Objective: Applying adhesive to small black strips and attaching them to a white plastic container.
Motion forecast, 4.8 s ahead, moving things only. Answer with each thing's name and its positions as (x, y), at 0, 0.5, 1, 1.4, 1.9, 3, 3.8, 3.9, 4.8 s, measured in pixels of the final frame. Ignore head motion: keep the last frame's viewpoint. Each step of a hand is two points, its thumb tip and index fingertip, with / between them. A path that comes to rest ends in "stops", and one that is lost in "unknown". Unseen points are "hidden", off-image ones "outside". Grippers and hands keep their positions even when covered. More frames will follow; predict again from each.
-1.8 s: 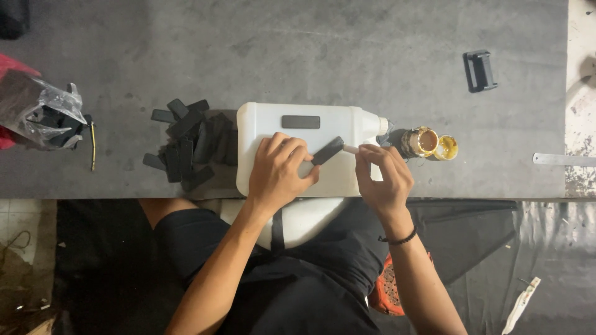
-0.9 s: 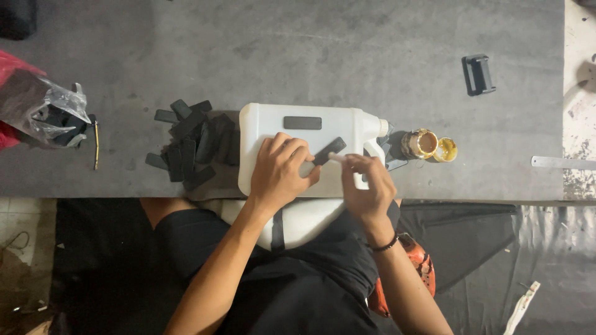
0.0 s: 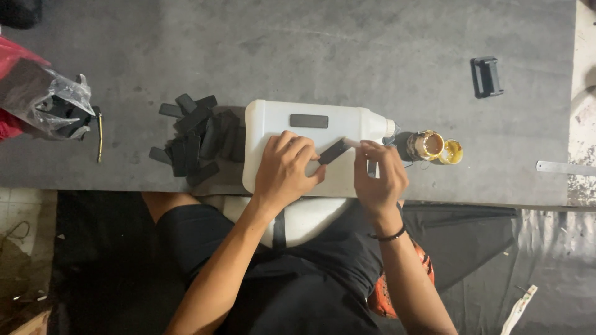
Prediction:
white glue applicator stick: (354, 143) (352, 155) (358, 151) (347, 160) (333, 157) (357, 155) (349, 173) (350, 176) (364, 175)
small black strip: (333, 151) (335, 150) (335, 150) (335, 151) (337, 149) (336, 150) (338, 156) (339, 157) (338, 163)
left hand: (326, 163)/(312, 161) (328, 164)/(314, 161) (328, 165)/(314, 161) (330, 164)/(313, 161) (331, 165)/(314, 161) (327, 163)/(313, 161) (312, 176)/(324, 174) (308, 174)/(319, 174) (309, 167)/(326, 134)
right hand: (363, 146)/(362, 150) (362, 158)/(361, 165) (368, 154)/(367, 158) (354, 162)/(352, 168) (339, 160)/(336, 163) (366, 158)/(363, 159) (358, 176)/(362, 176) (357, 179)/(360, 180) (370, 174)/(372, 177)

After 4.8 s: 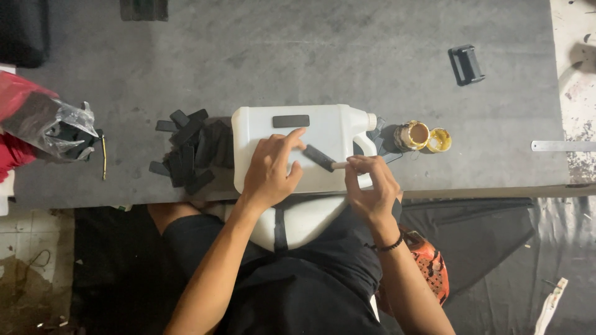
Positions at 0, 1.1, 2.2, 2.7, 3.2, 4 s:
white glue applicator stick: (343, 165) (429, 138) (431, 151) (550, 131) (419, 141) (335, 154)
left hand: (294, 164)/(304, 130) (308, 163)/(313, 142) stops
right hand: (349, 163)/(350, 165) (437, 142)/(440, 140) (442, 147)/(447, 149) (576, 145)/(577, 143) (439, 146)/(445, 145) (343, 158)/(340, 161)

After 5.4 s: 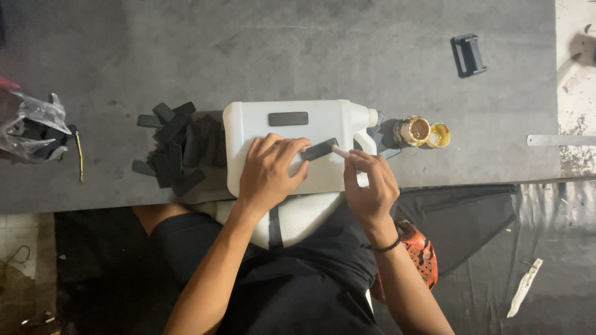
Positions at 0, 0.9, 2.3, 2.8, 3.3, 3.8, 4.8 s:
white glue applicator stick: (342, 154) (345, 141) (331, 145) (336, 159) (329, 154) (333, 149) (323, 159)
right hand: (351, 154)/(349, 158) (354, 143)/(352, 146) (342, 148)/(338, 151) (343, 163)/(340, 166) (336, 157)/(332, 161) (340, 152)/(336, 158) (331, 164)/(326, 167)

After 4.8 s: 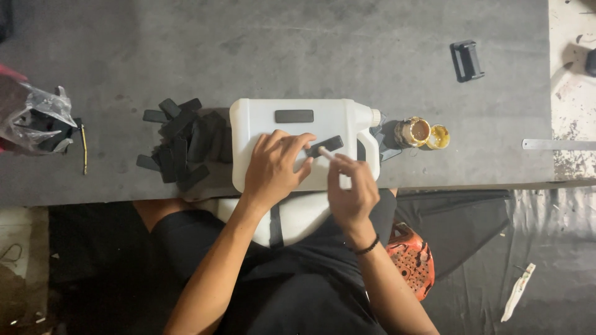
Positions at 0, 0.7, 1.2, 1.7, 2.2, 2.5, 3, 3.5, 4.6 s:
white glue applicator stick: (330, 155) (340, 156) (368, 152) (364, 155) (361, 157) (362, 157) (364, 156) (346, 131) (352, 144)
small black strip: (324, 146) (325, 147) (324, 147) (321, 146) (323, 148) (324, 148) (321, 147) (279, 106) outside
left hand: (311, 158)/(315, 140) (312, 157)/(315, 140) (309, 159)/(314, 141) (309, 157)/(314, 140) (311, 158)/(315, 140) (312, 160)/(313, 140) (308, 160)/(312, 141) (263, 125)/(254, 110) outside
right hand: (336, 160)/(332, 163) (350, 161)/(347, 164) (382, 158)/(388, 156) (379, 156)/(387, 154) (375, 157)/(382, 157) (375, 158)/(381, 157) (379, 159)/(386, 157) (364, 133)/(368, 131) (363, 138)/(358, 143)

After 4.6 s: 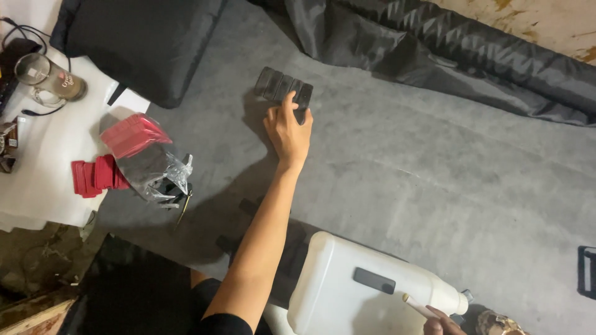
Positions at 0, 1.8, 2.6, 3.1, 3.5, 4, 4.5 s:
white glue applicator stick: (421, 308) hidden hidden (427, 306) (424, 331) outside outside
small black strip: (374, 280) (374, 280) (374, 280) (374, 280) (386, 307) outside outside
left hand: (304, 114)/(294, 94) (303, 111)/(291, 88) (252, 102)/(242, 95) (371, 311)/(375, 289) (381, 323)/(382, 313) outside outside

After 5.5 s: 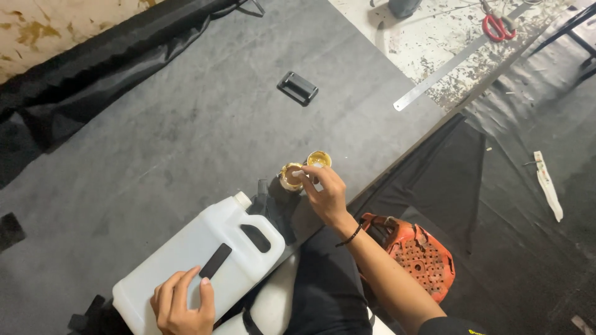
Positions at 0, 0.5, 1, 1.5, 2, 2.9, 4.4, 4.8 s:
white glue applicator stick: (301, 172) (303, 177) (306, 180) (328, 152) (323, 181) (204, 273) (191, 271) (198, 261)
small black strip: (215, 262) (215, 262) (215, 264) (213, 266) (210, 269) (202, 271) stops
left hand: (198, 276)/(198, 271) (203, 279)/(200, 271) (202, 283)/(200, 274) (198, 287)/(193, 273) (203, 288)/(192, 279) (206, 287)/(188, 288) stops
right hand: (299, 174)/(302, 170) (308, 175)/(311, 172) (316, 175)/(319, 169) (348, 153)/(348, 149) (349, 187)/(359, 177) (214, 269)/(209, 274) (199, 267)/(191, 275) (208, 257)/(204, 263)

